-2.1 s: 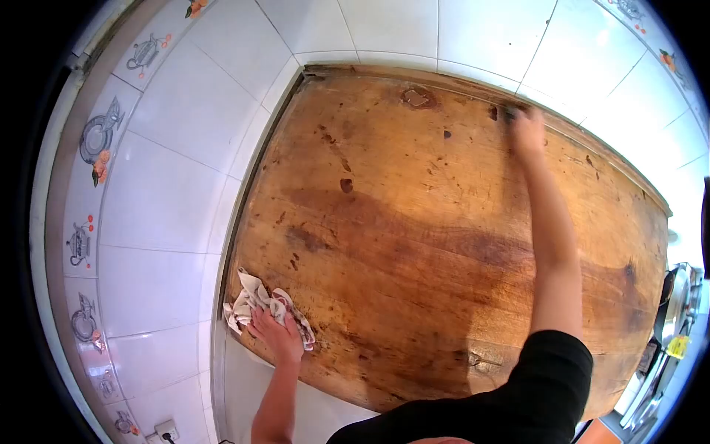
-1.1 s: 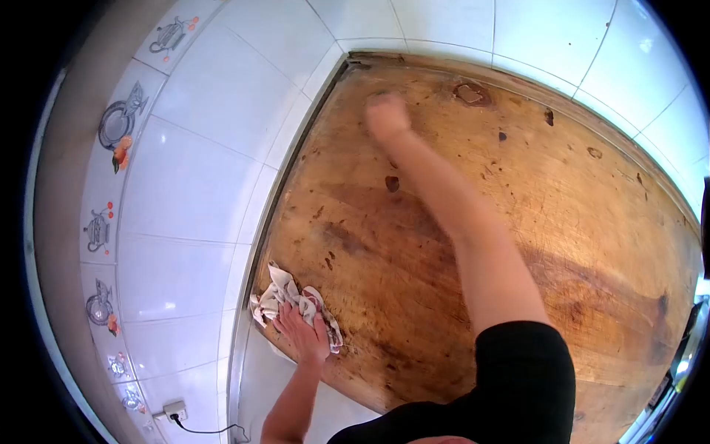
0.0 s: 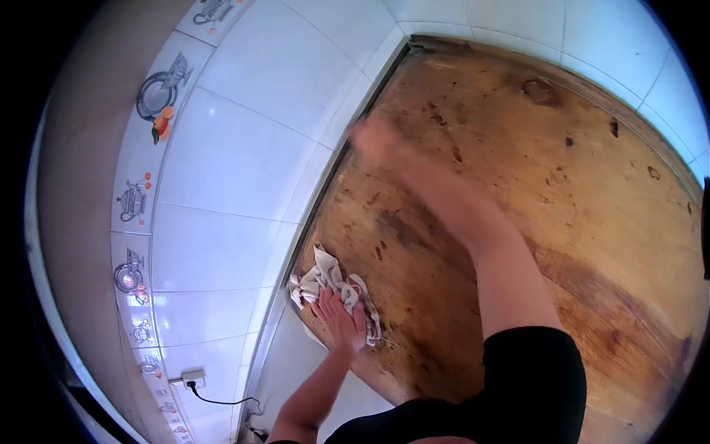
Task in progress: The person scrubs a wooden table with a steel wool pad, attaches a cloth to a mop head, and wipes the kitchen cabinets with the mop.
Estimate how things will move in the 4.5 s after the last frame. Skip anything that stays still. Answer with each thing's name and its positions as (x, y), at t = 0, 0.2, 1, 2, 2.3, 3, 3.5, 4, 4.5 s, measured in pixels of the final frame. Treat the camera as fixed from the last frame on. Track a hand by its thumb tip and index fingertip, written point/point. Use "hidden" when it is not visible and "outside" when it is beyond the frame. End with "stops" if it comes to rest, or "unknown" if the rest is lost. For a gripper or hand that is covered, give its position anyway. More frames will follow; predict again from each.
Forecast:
white cloth with red stripes: (333, 291) (333, 291) (356, 322) stops
steel wool pad: (359, 124) (412, 126) (453, 142) (444, 128) (443, 137) (441, 142) (536, 103) (460, 178) (448, 299)
left hand: (358, 306)/(338, 293) (358, 305)/(337, 292) (388, 347)/(368, 333) stops
right hand: (362, 142)/(362, 138) (393, 155)/(393, 150) (447, 165)/(441, 155) (453, 151)/(454, 128) (457, 136)/(450, 120) (464, 148)/(460, 136) (484, 156)/(486, 150) (487, 203)/(486, 195) (480, 291)/(475, 280)

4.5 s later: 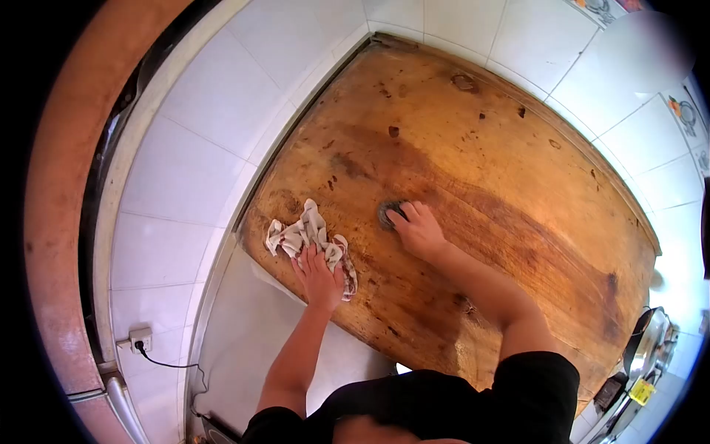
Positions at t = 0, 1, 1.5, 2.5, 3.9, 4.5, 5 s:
white cloth with red stripes: (311, 241) (317, 309) (286, 378) hidden (284, 343) stops
steel wool pad: (390, 214) (357, 130) (337, 153) (407, 287) (253, 196) (275, 183) (287, 146)
left hand: (338, 264)/(323, 251) (319, 334)/(312, 322) (257, 387)/(265, 363) unknown
right hand: (416, 206)/(411, 199) (330, 176)/(327, 170) (333, 177)/(326, 170) (412, 289)/(398, 283) (255, 197)/(252, 192) (279, 176)/(273, 172) (284, 155)/(282, 152)

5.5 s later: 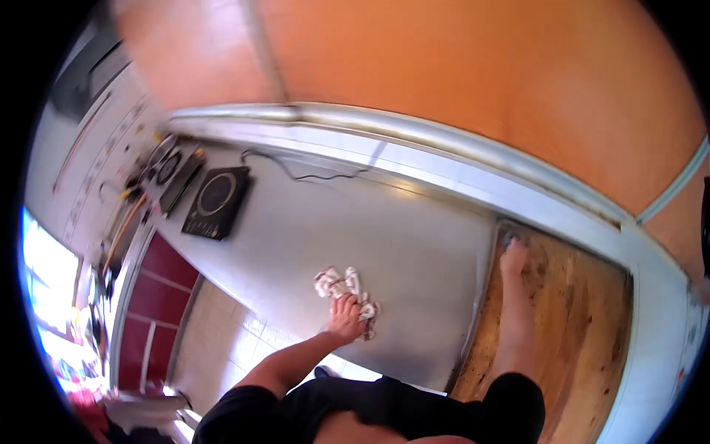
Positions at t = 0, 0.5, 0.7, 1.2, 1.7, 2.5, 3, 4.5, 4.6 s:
white cloth with red stripes: (348, 294) (216, 357) (160, 369) (134, 390) (98, 397) (89, 351) (77, 344) (85, 342) (85, 342)
steel wool pad: (509, 241) (313, 306) (229, 298) (174, 299) (126, 329) (86, 337) (66, 315) (82, 331) (83, 336)
left hand: (364, 321)/(360, 305) (194, 340)/(203, 336) (148, 363)/(153, 350) (131, 403)/(126, 389) (93, 402)/(92, 390) (93, 363)/(93, 364) (83, 366)/(83, 366) (89, 353)/(94, 360) (96, 353)/(102, 362)
right hand: (510, 247)/(513, 242) (320, 306)/(311, 306) (237, 297)/(230, 298) (174, 290)/(172, 297) (124, 319)/(123, 327) (84, 347)/(85, 345) (64, 327)/(65, 324) (79, 345)/(83, 344) (80, 350)/(85, 349)

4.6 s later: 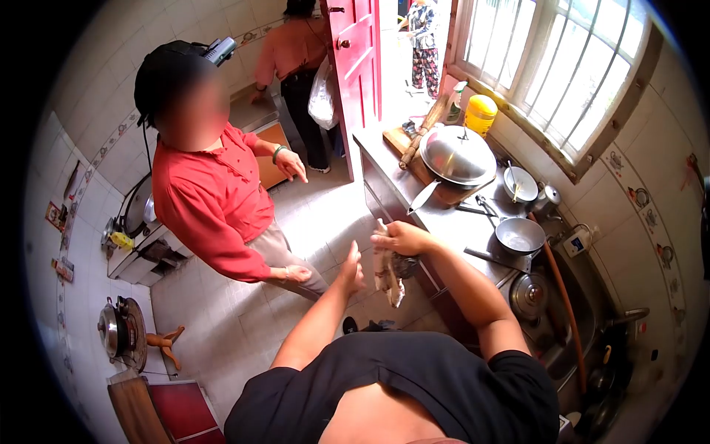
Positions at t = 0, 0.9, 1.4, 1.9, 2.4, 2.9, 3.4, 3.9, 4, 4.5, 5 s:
white cloth with red stripes: (388, 270) (341, 256) (314, 184) (330, 106) (338, 77) (324, 74) (325, 85) (333, 79) (333, 79) (334, 86) (335, 86)
steel wool pad: (405, 265) (453, 218) (374, 134) (371, 121) (374, 99) (391, 63) (383, 89) (386, 97) (386, 98) (371, 140) (374, 129)
red door: (355, 67) (355, 67) (355, 67) (332, 37) (341, 28) (332, 22) (332, 28) (334, 25) (337, 25) stops
left hand: (383, 244)/(371, 243) (327, 246)/(338, 240) (307, 170)/(314, 172) (328, 97)/(321, 91) (339, 67)/(331, 68) (325, 67)/(321, 63) (323, 74)/(325, 80) (327, 69)/(336, 72) (328, 70)/(335, 72) (330, 78)/(336, 78) (331, 78)/(337, 78)
right hand: (372, 241)/(379, 249) (468, 206)/(452, 206) (381, 118)/(373, 119) (376, 108)/(373, 109) (380, 87)/(376, 88) (393, 57)/(393, 57) (386, 79)/(386, 81) (391, 87)/(389, 89) (391, 88)/(388, 90) (368, 126)/(370, 128) (378, 118)/(378, 115)

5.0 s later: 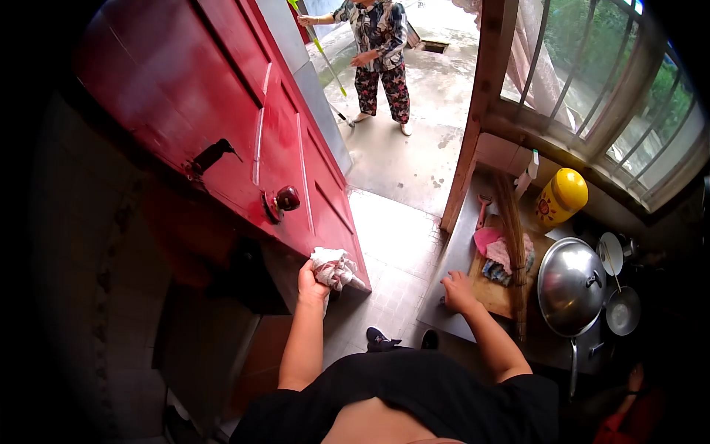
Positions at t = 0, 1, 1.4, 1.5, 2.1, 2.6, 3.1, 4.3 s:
white cloth with red stripes: (334, 269) (332, 273) (333, 272) (332, 271) (384, 316) (332, 407) outside outside
green flat mop: (322, 50) (322, 50) (311, 85) (299, 87) (383, 269) (346, 376) outside outside
red door: (250, 139) (234, 135) (229, 139) (229, 141) (228, 376) stops
left hand: (312, 255)/(323, 249) (316, 259)/(332, 256) (319, 261)/(334, 256) (320, 260)/(334, 257) (394, 292)/(375, 272) (333, 391)/(335, 382) outside outside
right hand: (449, 289)/(443, 281) (392, 125)/(420, 111) (366, 98)/(392, 98) (362, 102)/(385, 99) (388, 223)/(404, 208) (370, 346)/(356, 326) (297, 430)/(289, 426) (280, 443)/(270, 437)

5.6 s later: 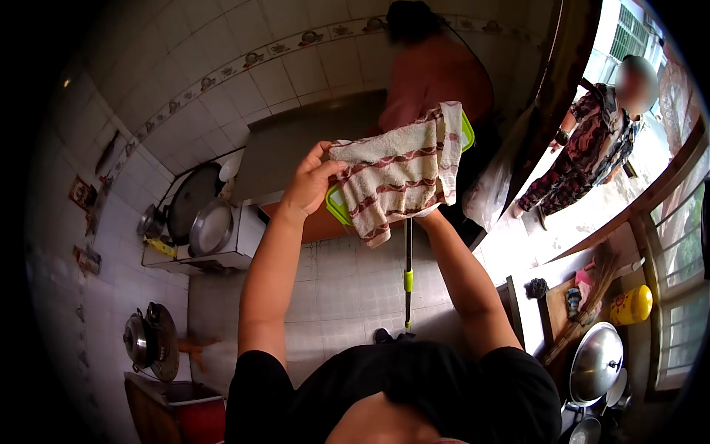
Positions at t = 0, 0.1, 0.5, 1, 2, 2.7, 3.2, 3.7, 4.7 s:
white cloth with red stripes: (397, 174) (397, 170) (406, 180) (421, 189) (443, 203) (451, 196) (340, 212) (235, 288) (146, 330)
green flat mop: hidden hidden hidden hidden hidden (440, 226) (359, 230) (274, 292) (175, 330)
left hand: (342, 162)/(343, 149) (336, 158)/(334, 142) (332, 162)/(335, 152) (387, 160)/(400, 134) (494, 128)/(475, 118) (459, 176)/(461, 164) (311, 197)/(310, 196) (229, 355)/(217, 378) (154, 356)/(152, 352)

